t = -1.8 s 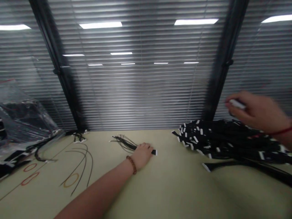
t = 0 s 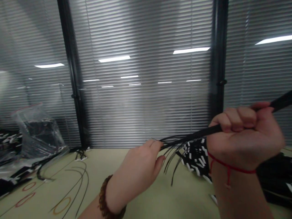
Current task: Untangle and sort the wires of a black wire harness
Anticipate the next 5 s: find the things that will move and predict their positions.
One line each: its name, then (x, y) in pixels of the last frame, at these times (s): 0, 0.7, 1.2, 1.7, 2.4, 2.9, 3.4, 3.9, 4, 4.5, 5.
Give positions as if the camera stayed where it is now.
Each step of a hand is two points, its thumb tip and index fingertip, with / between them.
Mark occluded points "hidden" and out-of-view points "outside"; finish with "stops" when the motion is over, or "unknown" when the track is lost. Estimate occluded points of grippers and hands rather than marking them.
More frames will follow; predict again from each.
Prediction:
black wire harness with loose ends: (210, 130) (157, 146) (156, 150) (158, 146) (151, 157) (153, 159) (151, 150) (152, 159) (151, 159) (149, 159) (135, 154)
left hand: (162, 155)/(164, 148) (141, 133)/(143, 136) (152, 141)/(137, 146) (126, 117)/(129, 140) (150, 147)/(150, 141) (146, 135)/(147, 138) (150, 141)/(150, 140) (142, 140)/(148, 142) (144, 143)/(148, 143) (156, 151)/(149, 137) (124, 116)/(118, 133)
right hand: (268, 108)/(264, 108) (152, 127)/(151, 130) (148, 136)/(149, 141) (149, 132)/(147, 139) (145, 135)/(145, 135) (145, 133)/(145, 137) (145, 128)/(144, 132) (147, 133)/(145, 132) (147, 134)/(145, 132) (142, 138)/(141, 132) (141, 147)/(139, 142)

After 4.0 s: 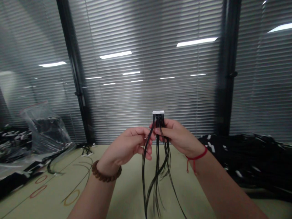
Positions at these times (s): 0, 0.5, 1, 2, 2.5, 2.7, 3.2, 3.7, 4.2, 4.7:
black wire harness with loose ends: (157, 155) (155, 155) (140, 150) (123, 133) (129, 127) (135, 139) (147, 159) (172, 133) (185, 129) (195, 147)
left hand: (150, 139)/(154, 139) (163, 147)/(155, 133) (129, 111)/(123, 129) (109, 111)/(111, 114) unknown
right hand: (153, 130)/(151, 128) (147, 134)/(146, 128) (146, 143)/(144, 138) (161, 134)/(161, 133) (195, 109)/(188, 111) (184, 113)/(178, 113) (152, 132)/(145, 131) (184, 112)/(188, 118) (209, 105)/(212, 112) (203, 106)/(214, 119)

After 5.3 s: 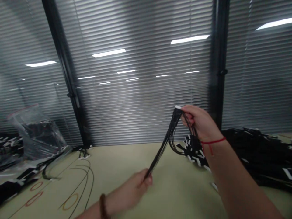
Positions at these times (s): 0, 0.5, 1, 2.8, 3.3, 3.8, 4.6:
black wire harness with loose ends: (171, 134) (176, 213) (182, 205) (171, 215) (168, 213) outside (159, 217)
right hand: (179, 107)/(183, 114) (155, 172)/(155, 178) (153, 174)/(153, 181) (153, 183)/(154, 189) (152, 194)/(155, 198) (151, 208)/(153, 212) (153, 192)/(152, 205)

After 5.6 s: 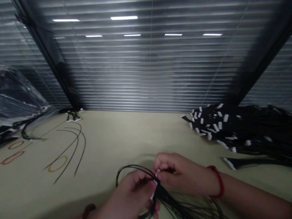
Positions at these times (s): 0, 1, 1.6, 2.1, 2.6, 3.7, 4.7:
black wire harness with loose ends: (164, 195) (157, 184) (158, 189) (160, 189) (164, 187) (157, 189) (157, 190)
left hand: (162, 179)/(159, 185) (148, 169)/(149, 160) (153, 176)/(154, 168) (152, 172)/(153, 165) (150, 172)/(151, 165) (151, 183)/(154, 173) (152, 183)/(155, 173)

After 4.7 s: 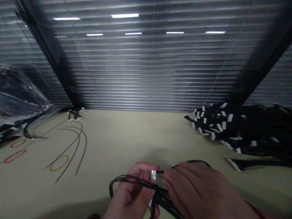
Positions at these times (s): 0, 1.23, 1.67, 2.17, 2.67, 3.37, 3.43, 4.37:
black wire harness with loose ends: (160, 192) (163, 186) (160, 187) (163, 187) (167, 185) (160, 191) (160, 191) (162, 180)
left hand: (155, 184)/(157, 174) (151, 174)/(153, 165) (153, 177)/(154, 168) (151, 173)/(152, 165) (152, 175)/(153, 166) (153, 180)/(155, 170) (152, 179)/(156, 170) (150, 167)/(149, 160)
right hand: (171, 180)/(173, 191) (199, 203)/(204, 216) (172, 189)/(170, 201) (192, 163)/(185, 189) unknown

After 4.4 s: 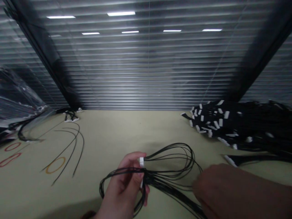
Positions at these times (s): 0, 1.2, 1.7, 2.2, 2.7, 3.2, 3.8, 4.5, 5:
black wire harness with loose ends: (160, 179) (163, 183) (161, 187) (158, 191) (158, 196) (159, 184) (154, 185) (165, 188) (167, 189)
left hand: (147, 167)/(147, 159) (147, 171)/(149, 163) (146, 171)/(148, 162) (150, 180)/(153, 171) (155, 187)/(157, 176) (148, 173)/(149, 164) (152, 178)/(154, 170) stops

